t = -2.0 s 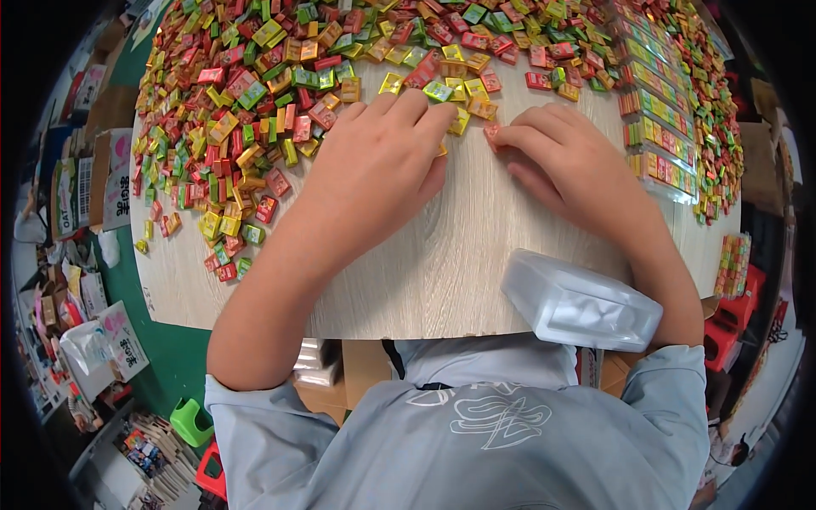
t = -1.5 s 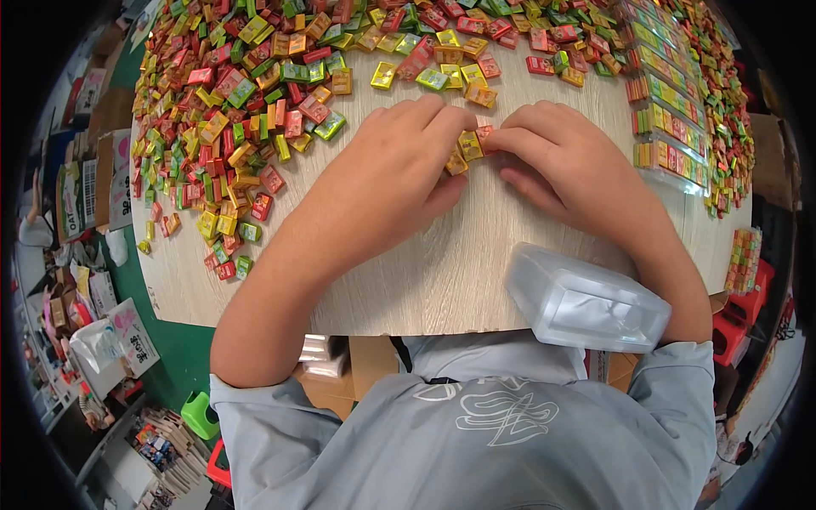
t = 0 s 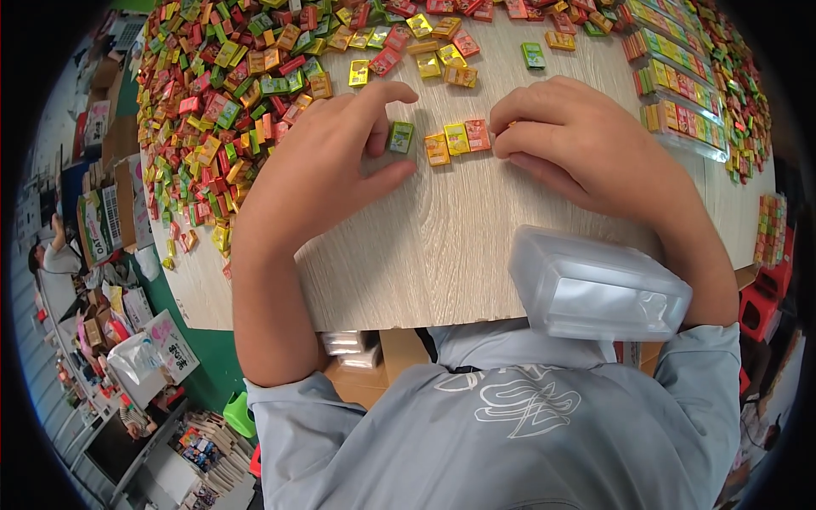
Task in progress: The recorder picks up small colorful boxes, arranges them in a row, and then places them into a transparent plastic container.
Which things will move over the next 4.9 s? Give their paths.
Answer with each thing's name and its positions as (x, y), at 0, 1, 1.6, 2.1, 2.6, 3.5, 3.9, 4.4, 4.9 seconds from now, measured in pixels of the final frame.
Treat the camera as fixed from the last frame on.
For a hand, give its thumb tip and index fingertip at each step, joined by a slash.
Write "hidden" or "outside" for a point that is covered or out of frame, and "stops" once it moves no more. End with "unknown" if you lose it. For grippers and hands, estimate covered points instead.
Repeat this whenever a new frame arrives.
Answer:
small green box: (400, 136) (400, 159) (405, 159) (416, 153) (430, 152) (480, 148) (552, 262) (535, 265) (517, 268)
small orange box: (436, 149) (436, 149) (436, 149) (436, 146) (427, 134) (507, 135) (522, 211) (528, 267) (536, 269)
small yellow box: (456, 139) (456, 139) (456, 139) (455, 135) (450, 132) (556, 131) (602, 288) (559, 280) (571, 279)
small pink box: (477, 134) (477, 134) (477, 134) (475, 132) (471, 129) (581, 127) (617, 282) (575, 279) (583, 277)
small red box: (520, 34) (520, 34) (520, 34) (496, 131) (491, 128) (600, 126) (648, 298) (615, 293) (617, 292)
small green box: (533, 55) (533, 55) (533, 55) (516, 122) (518, 130) (671, 169) (684, 331) (651, 310) (659, 310)
small orange box: (560, 41) (560, 71) (543, 114) (533, 125) hidden hidden hidden (644, 294) (649, 296)
clear plastic container: (609, 293) (609, 293) (609, 293) (609, 293) (609, 293) (609, 293) (609, 293) (575, 276) (583, 279)
stack of clear plastic containers: (599, 284) (599, 284) (599, 284) (599, 284) (599, 284) (599, 284) (599, 284) (569, 283) (574, 287)
left hand: (395, 166)/(400, 126) (408, 179)/(409, 119) (418, 180)/(426, 120) (441, 167)/(447, 117) (456, 154)/(452, 118) (529, 144)/(565, 95) (555, 285)/(615, 257) (552, 308)/(547, 272) (538, 305)/(491, 202)
right hand: (518, 162)/(512, 147) (579, 76)/(550, 43) (553, 110)/(523, 86) (511, 146)/(500, 101) (495, 145)/(483, 106) (597, 157)/(613, 96) (624, 311)/(656, 275) (605, 316)/(628, 293) (605, 319)/(623, 284)

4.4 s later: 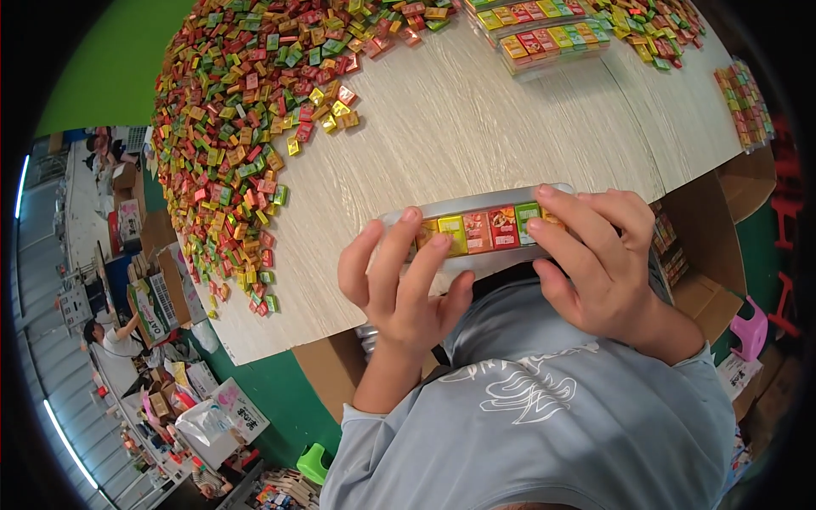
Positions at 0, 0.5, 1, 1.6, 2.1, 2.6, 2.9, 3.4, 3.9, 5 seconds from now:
small green box: (406, 227) (399, 235) (408, 240) (397, 242) (458, 215) hidden hidden hidden hidden hidden
small orange box: (427, 235) (422, 232) (431, 235) (418, 241) (480, 214) hidden hidden hidden hidden hidden
small yellow box: (451, 235) (446, 228) (455, 232) (440, 240) (510, 211) hidden hidden hidden hidden hidden
small pink box: (477, 231) (470, 225) (480, 228) (502, 220) (528, 210) hidden hidden hidden hidden hidden
clear plastic container: (477, 228) (473, 226) (481, 230) (444, 236) (521, 220) (738, 112) (744, 110) hidden hidden hidden
stack of clear plastic containers: (478, 237) (473, 237) (480, 242) (452, 266) (453, 263) (487, 235) (501, 231) stops
small yellow box: hidden hidden hidden hidden hidden hidden hidden hidden (342, 111) (359, 144)
left hand: (473, 265)/(442, 233) (434, 260)/(362, 196) (443, 255)/(394, 200) (425, 291)/(349, 207) (419, 296)/(331, 206) (423, 297)/(330, 193) (310, 238)/(267, 174) (366, 148)/(350, 118) (352, 166)/(338, 128) (365, 173)/(345, 152)
right hand: (543, 260)/(531, 222) (538, 261)/(520, 216) (518, 257)/(509, 184) (492, 261)/(496, 218) (555, 244)/(564, 205) (742, 122)/(750, 125) (743, 120)/(750, 115) (707, 70)/(705, 57) (408, 116)/(375, 110) (400, 157)/(369, 145)

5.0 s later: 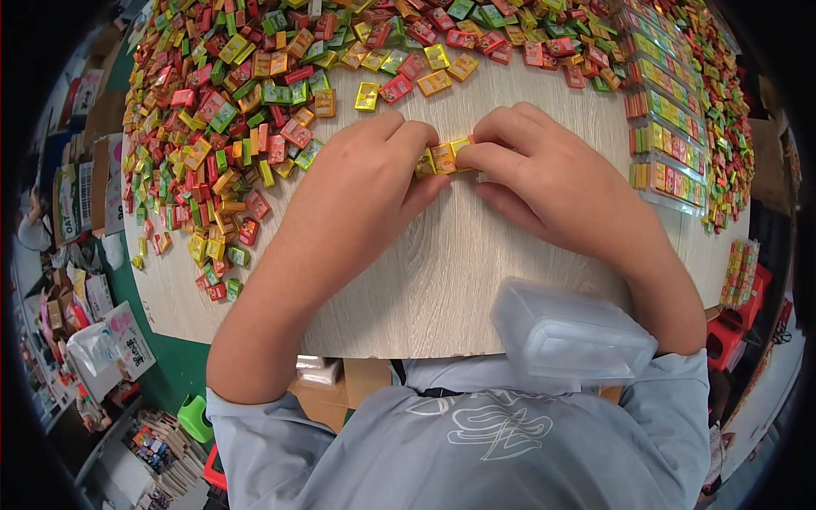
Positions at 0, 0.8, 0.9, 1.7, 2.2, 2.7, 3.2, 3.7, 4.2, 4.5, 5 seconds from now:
small orange box: (444, 158) (443, 160) (443, 160) (443, 160) (443, 161) (441, 161) (441, 165) (446, 174) (453, 180) (457, 184) (460, 182)
small yellow box: (462, 152) (465, 158) (465, 158) (465, 158) (465, 158) (465, 158) (463, 166) (466, 175) stops
small pink box: (490, 170) (490, 170) (490, 170) (490, 170) (490, 170) (490, 170) (490, 170) (490, 170) (500, 181) (506, 216) (511, 221)
small green box: hidden hidden hidden (512, 160) (526, 169) (526, 169) (526, 169) (526, 169) (512, 170) (511, 191) (508, 193)
small red box: hidden hidden hidden (533, 157) (541, 153) (552, 160) (552, 178) (548, 180) (529, 174) (527, 185) (523, 187)
small orange box: hidden hidden hidden (545, 160) (555, 157) (567, 165) (569, 181) (565, 184) (547, 179) (546, 186) hidden
small coral-red box: (396, 88) (396, 88) (412, 89) (409, 107) (402, 104) stops
left hand: (432, 180)/(426, 144) (416, 159)/(409, 126) (413, 143)/(405, 109) (407, 142)/(407, 102) (430, 173)/(444, 129) (433, 179)/(447, 132) (442, 184)/(457, 144) (445, 193)/(468, 156) (458, 195)/(475, 157) (469, 209)/(478, 165) (482, 223)/(468, 163)
right hand: (489, 191)/(468, 159) (439, 77)/(399, 49) (450, 79)/(413, 56) (563, 148)/(522, 141) (551, 164)/(535, 129) (564, 179)/(561, 141) (560, 186)/(563, 165) (544, 191)/(540, 137) (526, 190)/(517, 150) (529, 199)/(519, 159) (523, 203)/(508, 170)

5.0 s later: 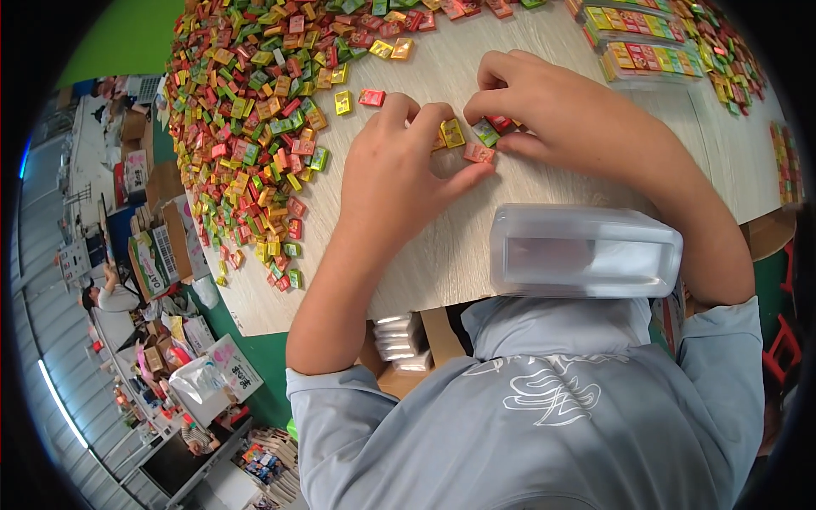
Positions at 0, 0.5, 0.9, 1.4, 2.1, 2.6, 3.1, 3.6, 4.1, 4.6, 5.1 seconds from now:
small yellow box: hidden hidden hidden (405, 168) (424, 186) (420, 185) (417, 183) (413, 182) (426, 191) (430, 191) (423, 184)
small orange box: (437, 139) (431, 144) (422, 149) (424, 167) (437, 171) (434, 173) (431, 174) (429, 169) (442, 176) stops
small yellow box: (451, 133) (452, 135) (448, 144) (448, 164) (457, 158) (457, 161) (460, 164) stops
small green box: (486, 133) (494, 135) (494, 136) (496, 137) (496, 152) stops
small red box: (501, 124) (505, 127) (507, 128) (513, 136) (518, 154) stops
left hand: (481, 169)/(445, 122) (464, 167)/(444, 123) (437, 155)/(440, 134) (430, 189)/(435, 139) (447, 182)/(445, 144) (448, 182)/(459, 145) (447, 194)/(444, 141) (423, 200)/(421, 152) (446, 200)/(448, 155) (456, 193)/(451, 155) (437, 195)/(429, 160)
right hand: (510, 138)/(479, 113) (513, 139)/(490, 117) (517, 140)/(491, 118) (523, 147)/(496, 123) (524, 161)/(499, 137) (527, 158)/(501, 135) (556, 155)/(521, 124) (544, 157)/(517, 128) (540, 159)/(519, 133) (542, 161)/(519, 133) (546, 152)/(517, 129)

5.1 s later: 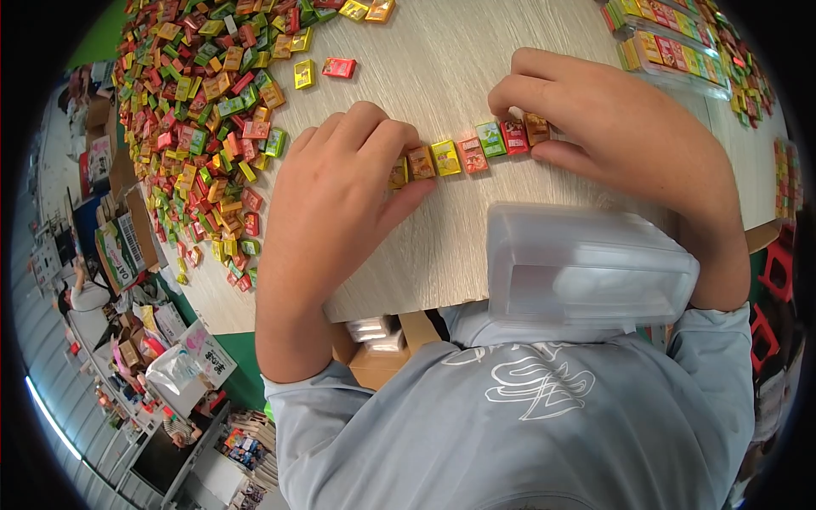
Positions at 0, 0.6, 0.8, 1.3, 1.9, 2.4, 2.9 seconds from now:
small orange box: (421, 162) (417, 161) (439, 148) (504, 136) (505, 141) (515, 133) (469, 152)
small yellow box: (445, 158) (445, 158) (445, 158) (445, 158) (445, 158) (445, 158) (400, 172)
small green box: (491, 139) (491, 139) (491, 139) (491, 139) (491, 139) (486, 141) (434, 165)
small red box: (514, 136) (509, 132) (523, 127) (523, 128) (525, 135) (537, 136) hidden
small orange box: (537, 129) (530, 128) (547, 126) (558, 127) (548, 136) (527, 139) (501, 144)
left hand: (414, 183)/(406, 143) (418, 181)/(399, 144) (438, 169)/(425, 131) (494, 156)/(486, 117) (429, 191)/(434, 124) (396, 193)/(395, 143) (400, 184)/(384, 154)
right hand: (545, 140)/(515, 111) (526, 141)/(506, 108) (543, 139)/(533, 108) (570, 119)/(546, 94) (544, 150)/(528, 113) (521, 155)/(494, 116) (475, 168)/(436, 132)

